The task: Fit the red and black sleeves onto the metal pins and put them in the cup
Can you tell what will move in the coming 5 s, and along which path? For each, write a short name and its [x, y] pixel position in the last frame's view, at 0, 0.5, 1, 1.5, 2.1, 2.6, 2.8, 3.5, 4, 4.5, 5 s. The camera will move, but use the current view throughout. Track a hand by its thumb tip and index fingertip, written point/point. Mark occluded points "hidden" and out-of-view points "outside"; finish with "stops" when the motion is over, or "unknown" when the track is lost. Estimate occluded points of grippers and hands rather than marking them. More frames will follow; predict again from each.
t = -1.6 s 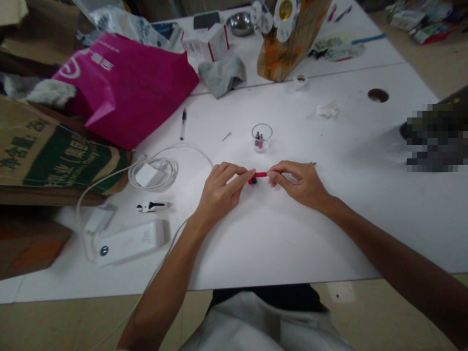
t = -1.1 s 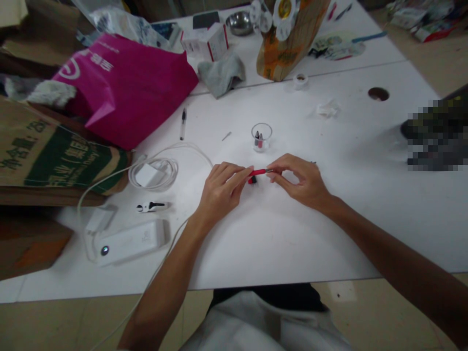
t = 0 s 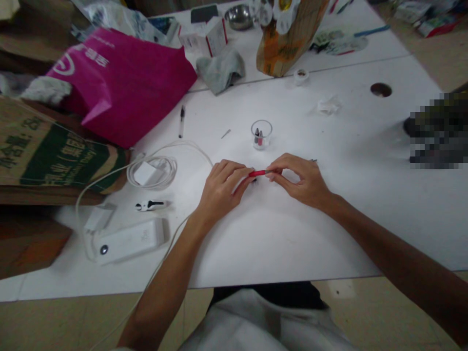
red sleeve: [258, 174] [257, 174] [257, 174] [257, 176] [258, 176] [258, 178] [258, 176] [228, 137] [261, 109] [255, 126] [256, 132]
metal pin: [268, 172] [268, 172] [268, 172] [267, 175] [267, 176] [267, 177] [268, 175] [239, 127] [265, 103] [258, 120] hidden
left hand: [253, 179]/[255, 173] [253, 180]/[255, 174] [254, 181]/[258, 172] [254, 181]/[256, 175] [254, 181]/[255, 177] [255, 181]/[256, 179] [254, 179]/[255, 178] [235, 164]/[225, 154] [229, 160]/[225, 156] [234, 163]/[232, 160] [237, 164]/[235, 161]
right hand: [267, 177]/[267, 175] [266, 177]/[267, 175] [268, 177]/[266, 175] [266, 179]/[267, 177] [266, 179]/[269, 181] [267, 177]/[271, 184] [266, 174]/[270, 184] [239, 132]/[241, 131] [263, 104]/[264, 107] [261, 118]/[258, 123] [261, 125]/[256, 128]

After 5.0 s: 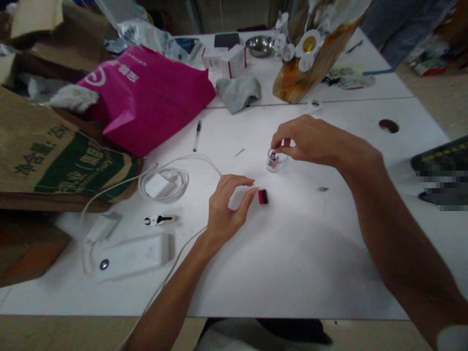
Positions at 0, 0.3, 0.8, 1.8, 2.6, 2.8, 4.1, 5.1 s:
red sleeve: [261, 197] [261, 197] [261, 197] [261, 197] [261, 197] [261, 197] [252, 179] [270, 189]
metal pin: [322, 189] [322, 189] [322, 189] [322, 189] [322, 189] [324, 187] [317, 177] [297, 188]
left hand: [255, 189]/[254, 186] [256, 190]/[256, 187] [256, 190]/[256, 189] [261, 195]/[260, 186] [264, 209]/[264, 189] [264, 209]/[264, 190] [258, 188]/[250, 180] [270, 199]/[269, 191]
right hand: [278, 150]/[273, 152] [278, 151]/[272, 154] [279, 150]/[271, 153] [289, 139]/[280, 142] [319, 194]/[324, 190] [320, 192]/[324, 192] [320, 177]/[323, 175] [298, 197]/[302, 194]

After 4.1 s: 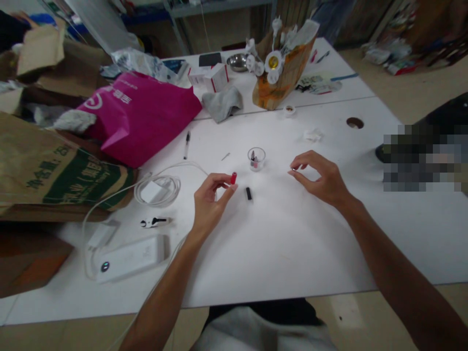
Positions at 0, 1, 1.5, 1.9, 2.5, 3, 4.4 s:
red sleeve: [233, 178] [249, 185] [257, 189] [258, 191] stops
metal pin: [290, 172] [272, 183] [267, 185] [267, 188] [267, 188] [268, 189] [270, 191]
left hand: [238, 185]/[232, 180] [248, 193]/[247, 187] [255, 199]/[253, 191] [254, 198]/[253, 191] [253, 197]/[252, 190] [253, 197]/[252, 191] [256, 197]/[256, 192]
right hand: [292, 172]/[292, 170] [272, 190]/[274, 187] [269, 190]/[272, 186] [267, 193]/[269, 190] [266, 193]/[270, 188] [266, 195]/[269, 188] [266, 197]/[265, 191]

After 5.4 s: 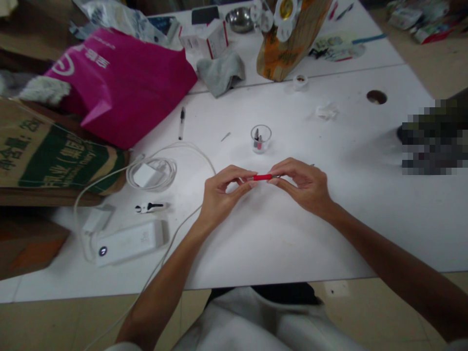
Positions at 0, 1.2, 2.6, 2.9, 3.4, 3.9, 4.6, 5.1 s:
red sleeve: [263, 177] [266, 181] [262, 176] [256, 173] [252, 119] [266, 122] [260, 133] [260, 135]
metal pin: [275, 176] hidden [272, 174] [266, 170] [263, 109] [268, 113] [262, 127] hidden
left hand: [259, 184]/[258, 174] [261, 185]/[263, 177] [254, 183]/[258, 176] [252, 179]/[253, 173] [239, 169]/[235, 160] [237, 166]/[234, 162] [242, 168]/[239, 164] [242, 169]/[240, 165]
right hand: [270, 184]/[270, 178] [274, 177]/[278, 195] [268, 179]/[273, 177] [269, 173]/[268, 170] [262, 111]/[263, 112] [271, 112]/[269, 113] [258, 128]/[260, 127] [257, 129]/[259, 129]

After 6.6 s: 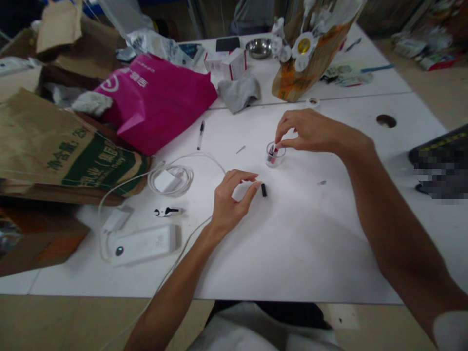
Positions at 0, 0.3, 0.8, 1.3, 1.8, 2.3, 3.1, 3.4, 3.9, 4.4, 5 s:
metal pin: [322, 182] [322, 182] [322, 182] [322, 182] [322, 182] [322, 182] [322, 182] [322, 182] [322, 182] [322, 181] [308, 179]
left hand: [260, 183]/[259, 179] [261, 183]/[260, 180] [261, 183]/[259, 180] [261, 183]/[260, 180] [261, 184]/[260, 181] [261, 183]/[260, 181] [261, 184]/[260, 181] [264, 188]/[262, 181] [275, 208]/[269, 181] [271, 200]/[266, 179] [270, 192]/[268, 180]
right hand: [277, 145]/[276, 145] [277, 146]/[277, 145] [276, 146]/[275, 146] [275, 146]/[275, 146] [275, 146]/[275, 145] [275, 147]/[275, 145] [275, 148]/[277, 144] [286, 130]/[288, 133] [317, 185]/[324, 178] [319, 179]/[322, 183] [305, 183]/[308, 179]

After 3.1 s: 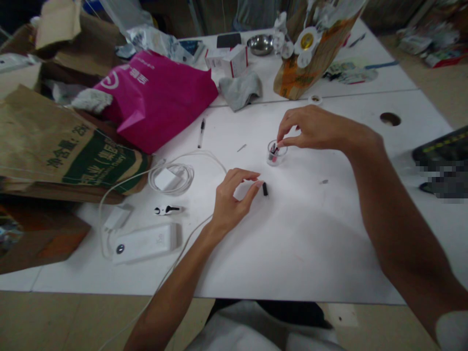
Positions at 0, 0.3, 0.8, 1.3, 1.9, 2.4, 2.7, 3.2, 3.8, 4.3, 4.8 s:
black sleeve: [265, 189] [265, 189] [265, 189] [265, 189] [266, 182] [276, 192] stops
metal pin: [324, 181] [324, 181] [324, 181] [325, 180] [311, 178] [295, 192] [293, 195] stops
left hand: [262, 183]/[260, 179] [265, 187]/[263, 180] [276, 207]/[270, 180] [272, 199]/[267, 178] [270, 191]/[269, 178] [276, 197]/[281, 191] [276, 199]/[284, 193] [273, 199]/[284, 194] stops
right hand: [276, 146]/[278, 142] [288, 128]/[289, 131] [318, 184]/[326, 176] [320, 178]/[324, 182] [307, 182]/[310, 178] [293, 195]/[295, 192] [291, 199]/[291, 196] stops

